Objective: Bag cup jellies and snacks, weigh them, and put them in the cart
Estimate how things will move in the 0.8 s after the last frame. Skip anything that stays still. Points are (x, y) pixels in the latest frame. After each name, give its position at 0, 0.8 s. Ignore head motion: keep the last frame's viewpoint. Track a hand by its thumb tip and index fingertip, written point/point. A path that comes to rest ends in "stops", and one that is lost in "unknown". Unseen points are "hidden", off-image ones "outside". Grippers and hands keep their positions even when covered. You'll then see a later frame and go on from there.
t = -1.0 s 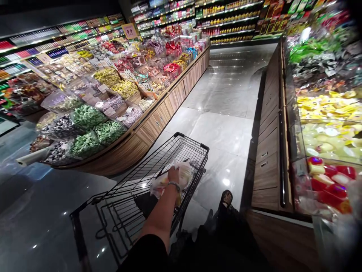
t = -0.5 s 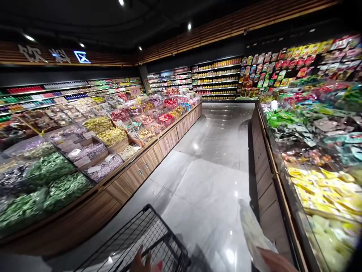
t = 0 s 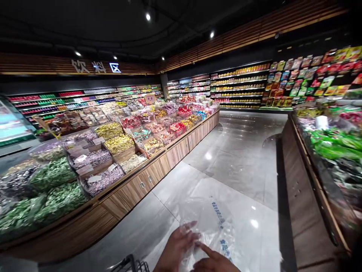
clear plastic bag with blue print: (208, 228) (233, 154)
left hand: (192, 230)/(196, 222) (223, 150)/(221, 150)

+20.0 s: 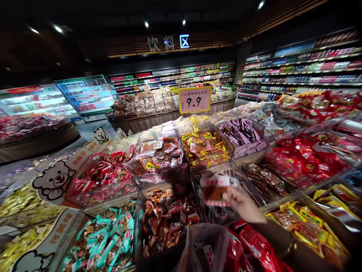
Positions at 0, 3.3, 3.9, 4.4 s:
red-brown snack packet: (216, 190) (210, 235) outside outside
right hand: (221, 195)/(215, 195) (221, 244)/(213, 233) outside outside

